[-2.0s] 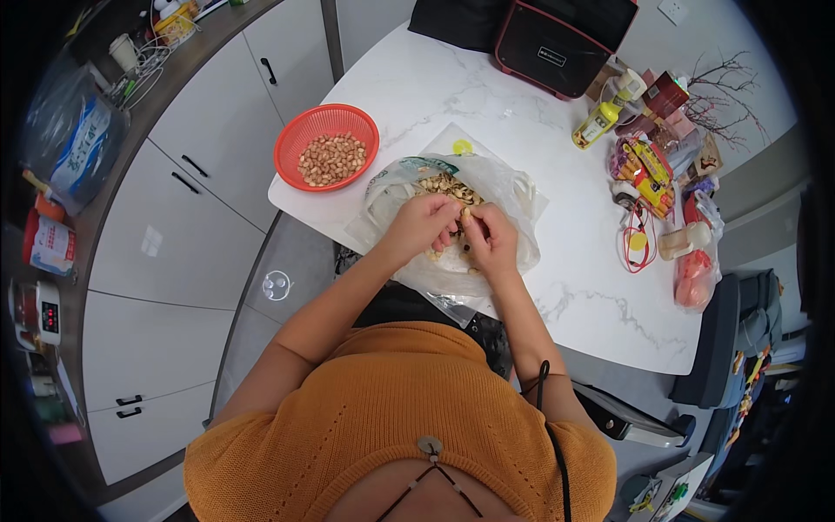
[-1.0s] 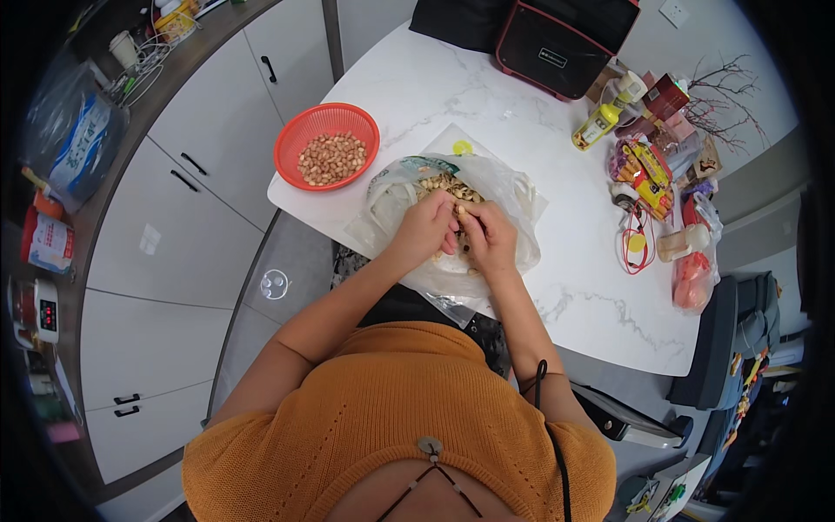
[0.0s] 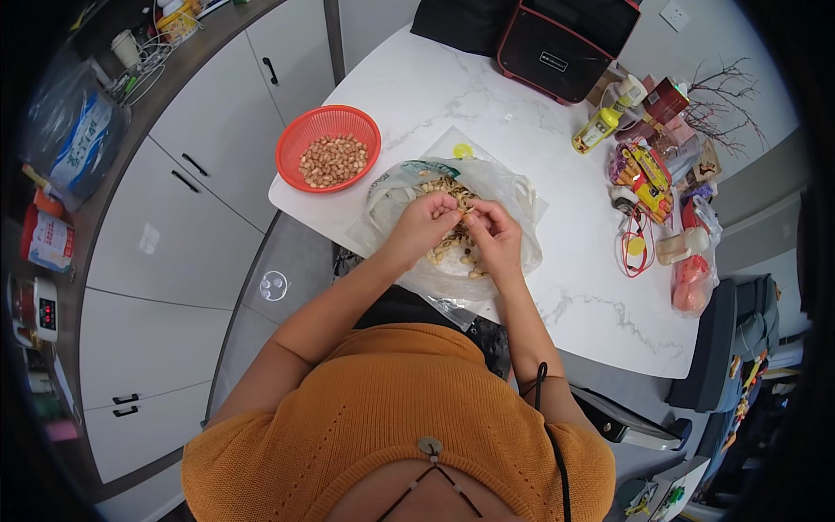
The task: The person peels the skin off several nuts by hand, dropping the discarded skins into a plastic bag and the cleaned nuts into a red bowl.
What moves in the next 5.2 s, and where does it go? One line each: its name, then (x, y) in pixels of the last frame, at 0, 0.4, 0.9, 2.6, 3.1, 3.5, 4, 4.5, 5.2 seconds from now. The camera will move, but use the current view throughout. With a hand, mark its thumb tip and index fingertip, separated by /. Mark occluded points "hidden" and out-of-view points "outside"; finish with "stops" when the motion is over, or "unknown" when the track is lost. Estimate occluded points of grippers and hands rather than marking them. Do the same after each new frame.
peanut in shell: hidden hidden hidden (445, 246) (444, 250) (471, 211) (466, 215) (470, 215) (475, 208)
left hand: (460, 214)/(461, 210) (456, 213)/(458, 214) (448, 204)/(457, 207) (382, 144)/(384, 131) (435, 181)/(445, 174) (454, 213)/(458, 202) (457, 215)/(460, 208) (448, 203)/(452, 191) (449, 205)/(454, 197)
right hand: (466, 218)/(468, 205) (466, 216)/(467, 207) (467, 216)/(465, 201) (449, 255)/(453, 242) (450, 253)/(456, 247) (478, 214)/(480, 207) (468, 218)/(468, 210) (469, 218)/(466, 219) (473, 215)/(470, 209)

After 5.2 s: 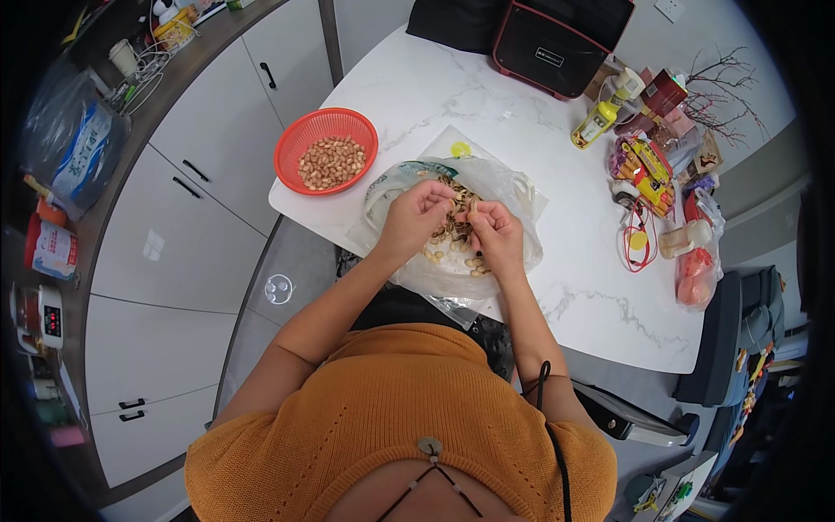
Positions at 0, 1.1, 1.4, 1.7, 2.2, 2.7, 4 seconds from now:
left hand: (447, 204)/(452, 195) (461, 210)/(462, 207) (457, 208)/(458, 208) (461, 207)/(461, 208) (466, 207)/(467, 206) (456, 205)/(459, 201) (455, 203)/(464, 195)

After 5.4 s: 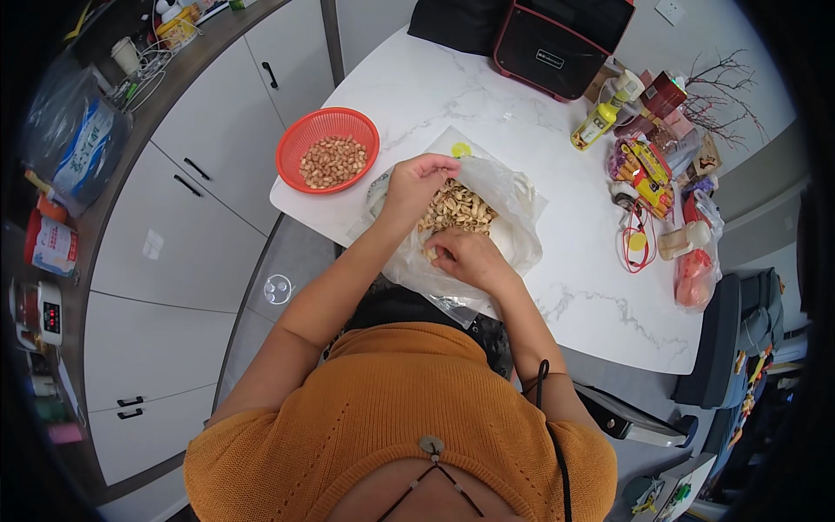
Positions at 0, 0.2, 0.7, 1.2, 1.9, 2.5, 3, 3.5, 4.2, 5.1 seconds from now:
peanut in shell: (432, 252) (433, 245) (454, 215) (460, 209) (465, 212) (466, 215) (460, 210) (460, 209) (461, 209) (470, 200)
left hand: (445, 173)/(455, 162) (419, 156)/(427, 145) (344, 142)/(349, 134) (449, 209)/(454, 200) (444, 211)/(446, 203) (443, 213)/(444, 205) (433, 212)/(436, 206) (434, 200)/(437, 193) (443, 204)/(447, 196) (448, 199)/(453, 191)
right hand: (440, 262)/(433, 247) (443, 253)/(437, 239) (460, 222)/(456, 214) (464, 220)/(468, 211) (464, 217)/(466, 209) (465, 215)/(468, 213) (458, 217)/(458, 211) (463, 209)/(459, 205) (463, 212)/(460, 203) (473, 205)/(466, 199)

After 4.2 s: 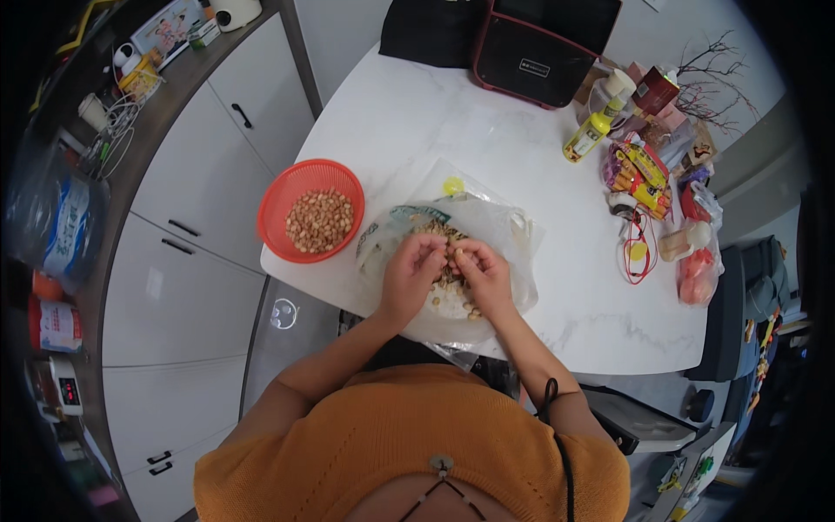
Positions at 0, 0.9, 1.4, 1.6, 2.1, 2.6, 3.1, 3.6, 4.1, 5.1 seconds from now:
peanut in shell: (457, 252) (465, 245) (475, 249) (469, 251) (465, 247) (464, 246) stops
left hand: (437, 253)/(441, 244) (442, 249)/(446, 239) (451, 256)/(455, 242) (459, 257)/(462, 246) (456, 249)/(457, 245) (454, 247)/(455, 243) (452, 243)/(451, 239) (455, 242)/(454, 241) (445, 241)/(449, 235) (430, 236)/(434, 219)
right hand: (459, 255)/(454, 245) (468, 251)/(461, 243) (475, 257)/(465, 253) (472, 258)/(463, 251) (465, 256)/(461, 247) (465, 251)/(464, 249) (459, 246)/(457, 249) (467, 247)/(465, 250) (464, 245)/(462, 242) (470, 249)/(470, 235)

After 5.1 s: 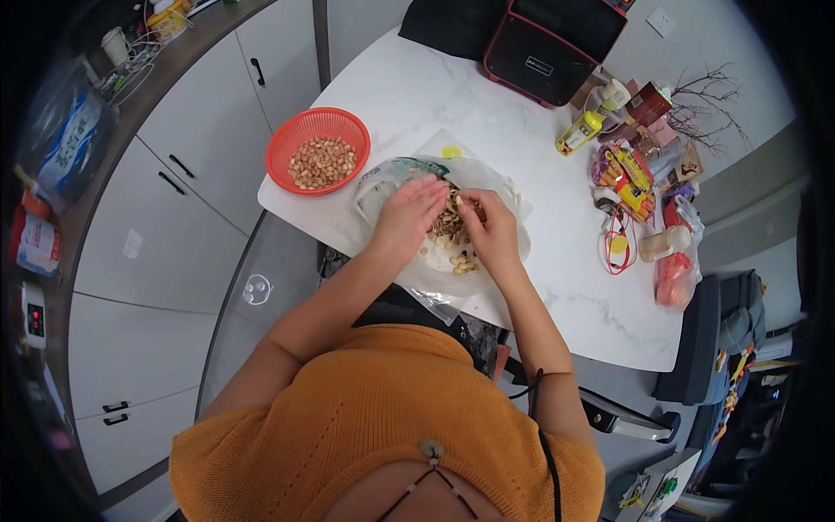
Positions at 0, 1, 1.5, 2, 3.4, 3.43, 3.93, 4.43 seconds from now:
peanut in shell: hidden hidden hidden (446, 225) (483, 220) (483, 220) stops
left hand: (428, 192)/(433, 179) (324, 151)/(331, 141) (399, 210)/(408, 199) (421, 225)/(429, 216) (424, 228)/(432, 221) stops
right hand: (464, 209)/(466, 197) (420, 265)/(419, 249) (428, 248)/(425, 235) (451, 231)/(446, 227) (483, 218)/(483, 216) (482, 218)/(483, 216) (480, 215)/(473, 205) (479, 218)/(476, 205)

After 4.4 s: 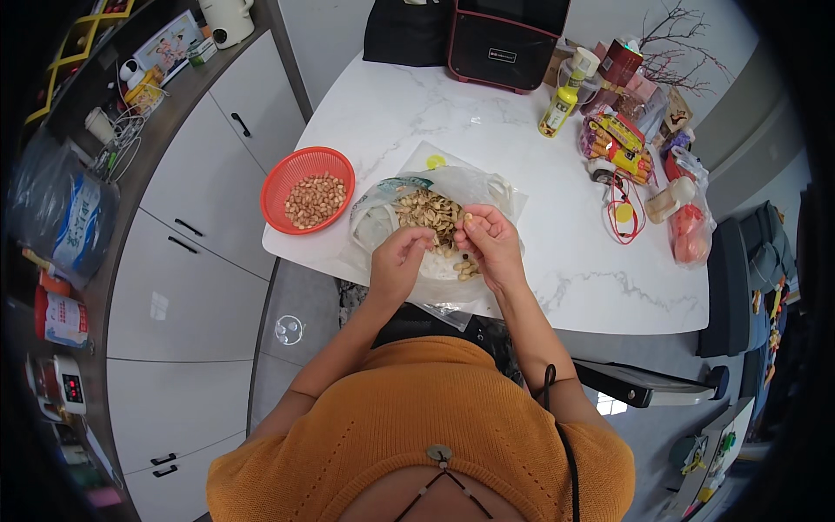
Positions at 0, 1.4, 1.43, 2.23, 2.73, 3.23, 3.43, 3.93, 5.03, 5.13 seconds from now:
peanut in shell: (468, 217) (460, 226) (460, 227) (466, 226) (466, 223) (470, 238) (470, 238) (460, 227) (444, 235) (444, 235)
left hand: (421, 241)/(429, 234) (427, 240)/(434, 233) (427, 240)/(434, 233) (426, 242)/(434, 236) (426, 243)/(434, 236) (427, 242)/(433, 236) (426, 242)/(435, 237) (426, 243)/(433, 237) (437, 233)/(445, 240) (437, 232)/(444, 239)
right hand: (469, 220)/(464, 208) (466, 226)/(458, 217) (467, 225)/(459, 216) (472, 225)/(460, 217) (470, 225)/(457, 215) (470, 236)/(461, 232) (469, 237)/(460, 233) (461, 226)/(451, 222) (446, 240)/(445, 229) (446, 239)/(444, 228)

